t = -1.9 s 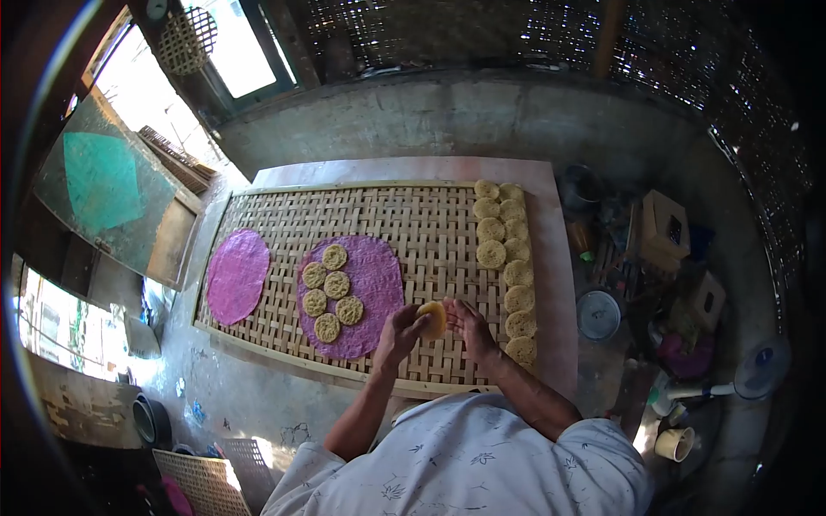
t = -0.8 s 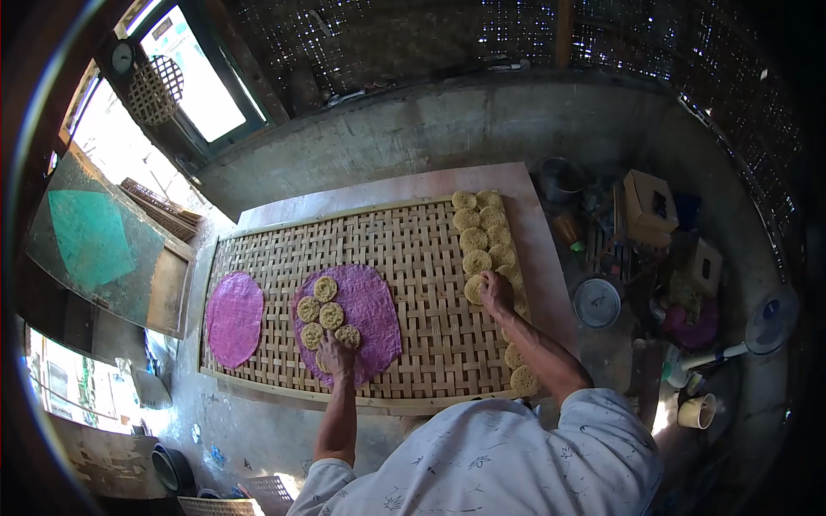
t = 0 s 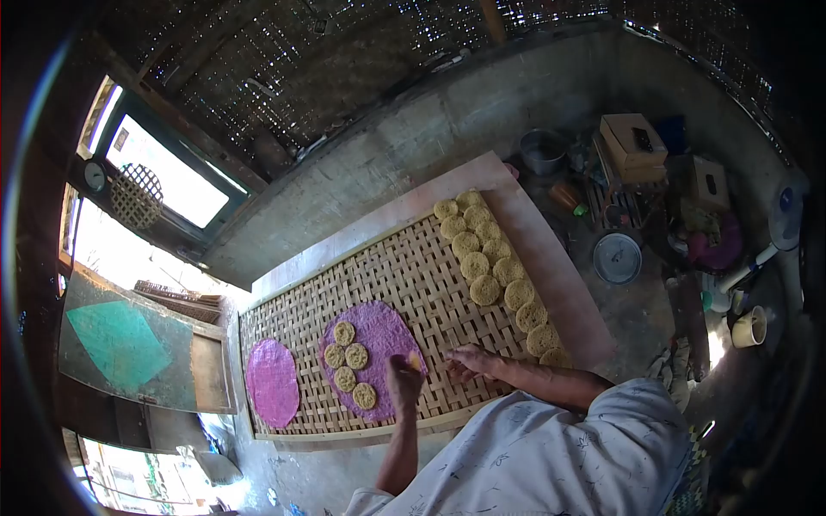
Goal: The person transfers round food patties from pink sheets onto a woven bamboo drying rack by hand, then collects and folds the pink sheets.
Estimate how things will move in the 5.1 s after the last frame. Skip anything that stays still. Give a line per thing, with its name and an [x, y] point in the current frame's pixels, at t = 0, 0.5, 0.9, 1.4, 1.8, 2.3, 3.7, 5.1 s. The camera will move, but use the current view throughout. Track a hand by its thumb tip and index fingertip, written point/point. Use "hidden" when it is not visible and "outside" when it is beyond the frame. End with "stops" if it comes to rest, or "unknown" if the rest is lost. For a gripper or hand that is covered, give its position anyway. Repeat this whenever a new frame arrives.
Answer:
round yellow patty: [413, 362] [468, 324] [485, 325] [496, 316] [502, 309] [491, 312] stops
round yellow patty: [365, 396] [365, 396] [364, 392] [369, 390] [392, 400] [419, 393] [460, 375] [505, 338]
left hand: [413, 359]/[403, 359] [380, 389]/[363, 385] [366, 400]/[354, 395] [374, 388]/[363, 395] [388, 402]/[383, 399] [415, 397]/[404, 395] [450, 376]/[452, 366] [342, 383]/[334, 370]
right hand: [445, 351]/[446, 360] [477, 319]/[474, 313] [491, 317]/[490, 312] [500, 313]/[501, 305] [500, 311]/[505, 300] [494, 309]/[494, 297] [475, 350]/[458, 356] [512, 341]/[517, 325]

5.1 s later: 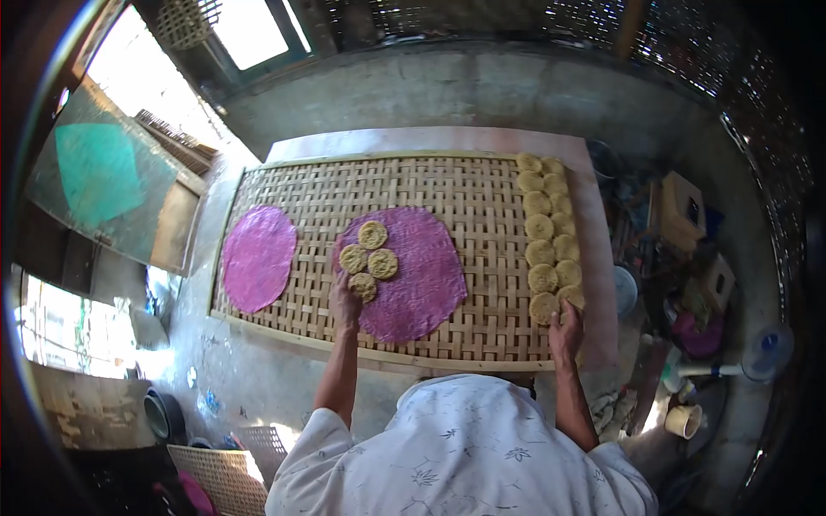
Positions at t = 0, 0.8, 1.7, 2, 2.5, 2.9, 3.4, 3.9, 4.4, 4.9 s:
round yellow patty: [363, 286] [382, 299] [482, 326] [510, 342] [536, 340] [541, 340] stops
round yellow patty: [382, 263] [382, 263] [382, 263] [382, 263] [382, 263] [382, 263] [389, 271] [392, 271] [479, 288] [522, 205]
left hand: [354, 287]/[350, 269] [386, 300]/[375, 300] [474, 323]/[476, 321] [501, 336]/[501, 323] [473, 327]/[471, 317] [466, 329]/[463, 319] [398, 281]/[387, 267] [392, 264]/[383, 268] [477, 318]/[476, 293] [373, 252]/[356, 248]
right hand: [555, 315]/[565, 302] [480, 331]/[479, 323] [502, 317]/[494, 309] [521, 327]/[509, 325] [538, 341]/[542, 329] [548, 341]/[554, 330] [551, 335]/[562, 326] [512, 332]/[523, 322] [493, 275]/[475, 284] [524, 201]/[524, 198]

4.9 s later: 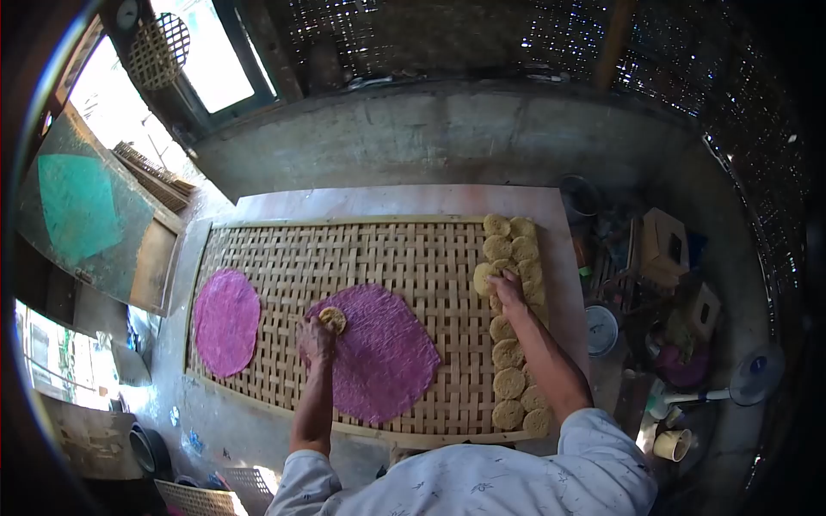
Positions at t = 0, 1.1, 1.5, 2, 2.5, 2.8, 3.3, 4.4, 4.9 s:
round yellow patty: [487, 279] [473, 227] stops
round yellow patty: hidden [429, 317] [468, 273] [470, 248] stops
round yellow patty: [332, 320] [332, 320] [323, 348] [318, 343] [292, 343] [400, 374] [425, 380] [482, 431] [543, 489]
left hand: [333, 327]/[317, 322] [433, 344]/[425, 323] [338, 352]/[314, 336] [325, 347]/[317, 343] [276, 340]/[283, 336] [390, 366]/[395, 358] [406, 386]/[412, 380] [476, 419]/[474, 405] [527, 480]/[551, 463]
right hand: [489, 275]/[489, 269] [441, 290]/[431, 303] [470, 271]/[471, 262] [470, 245]/[475, 232] [422, 331]/[422, 325] [408, 358]/[397, 358] [438, 374]/[430, 365] [513, 431]/[529, 414] [539, 480]/[535, 467]

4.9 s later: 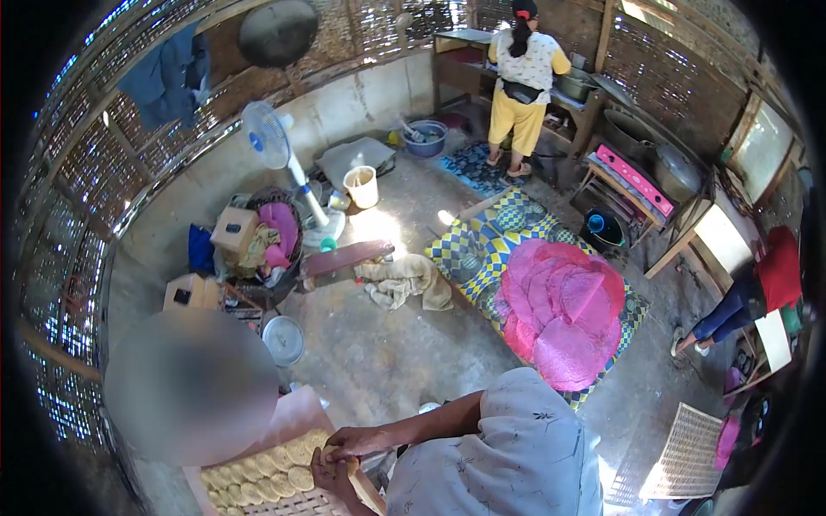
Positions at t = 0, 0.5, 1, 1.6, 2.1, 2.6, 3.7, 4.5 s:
round yellow patty: [333, 455] [380, 405] [393, 417] [382, 444] [388, 446] [376, 444] [324, 462] outside
left hand: [342, 461]/[318, 448] [349, 411]/[320, 395] [369, 410]/[379, 403] [362, 432]/[358, 418] [370, 435]/[363, 420] [356, 434]/[347, 419] [325, 463]/[325, 455] outside/[291, 515]
right hand: [329, 459]/[330, 457] [369, 399]/[363, 394] [389, 408]/[379, 397] [370, 415]/[361, 408] [371, 428]/[364, 425] [369, 431]/[362, 429] [380, 444]/[374, 432] [388, 465]/[385, 457]

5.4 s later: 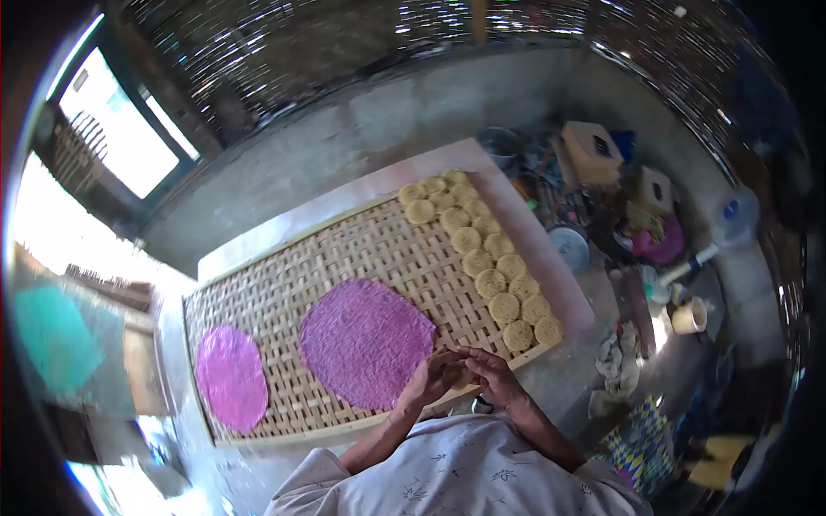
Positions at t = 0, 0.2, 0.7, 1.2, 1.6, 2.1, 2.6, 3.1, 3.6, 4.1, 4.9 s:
round yellow patty: [452, 368] [451, 360] [454, 354] [443, 346] [386, 372] [355, 377] [357, 369] [380, 344] [441, 330] [475, 316] [435, 235]
round textured pink sheet: [365, 343] [365, 343] [365, 343] [365, 343] [363, 342] [271, 350] [231, 376] stops
left hand: [461, 374]/[464, 357] [447, 368]/[444, 341] [405, 371]/[382, 367] [335, 370]/[304, 375] [325, 368]/[313, 367] [231, 367]/[229, 365] [224, 411]/[216, 417] [353, 352]/[368, 348] [437, 334]/[434, 327] [466, 315]/[458, 301] [425, 312]/[400, 297]
right hand: [470, 362]/[459, 351] [459, 356]/[448, 350] [460, 346]/[451, 341] [450, 340]/[443, 334] [391, 367]/[387, 361] [358, 371]/[355, 365] [360, 366]/[358, 358] [387, 345]/[386, 335] [456, 327]/[451, 318] [479, 308]/[475, 307] [433, 231]/[432, 226]

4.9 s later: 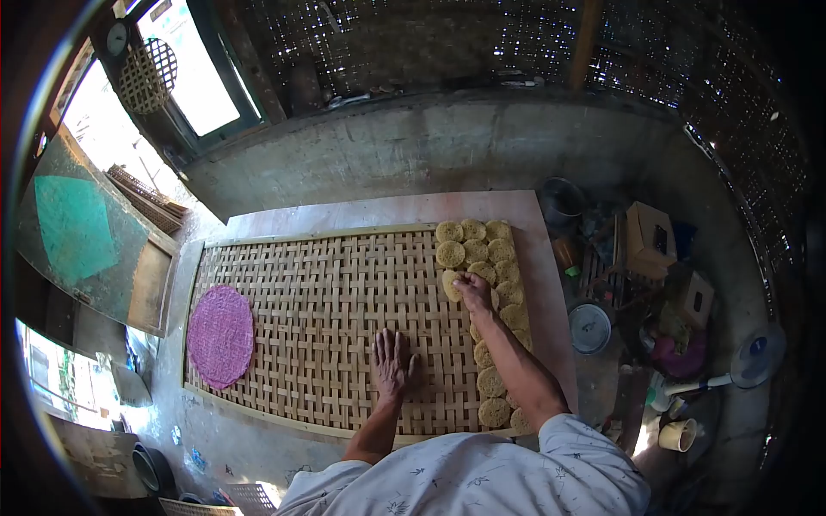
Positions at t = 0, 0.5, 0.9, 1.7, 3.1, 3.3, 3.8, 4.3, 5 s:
round textured pink sheet: [221, 337] [221, 337] [221, 337] [221, 337] [221, 337] [220, 336] [230, 331] [304, 385] [328, 403]
round smooth pink sheet: hidden hidden hidden hidden hidden hidden [250, 339] [308, 384] [327, 394]
right hand: [453, 281]/[455, 276] [458, 273]/[459, 265] [476, 274]/[481, 265] [501, 362]/[503, 351] [400, 419]/[413, 400] [358, 412]/[372, 394] [324, 395]/[338, 382] [320, 383]/[340, 377] [357, 427]/[372, 423]

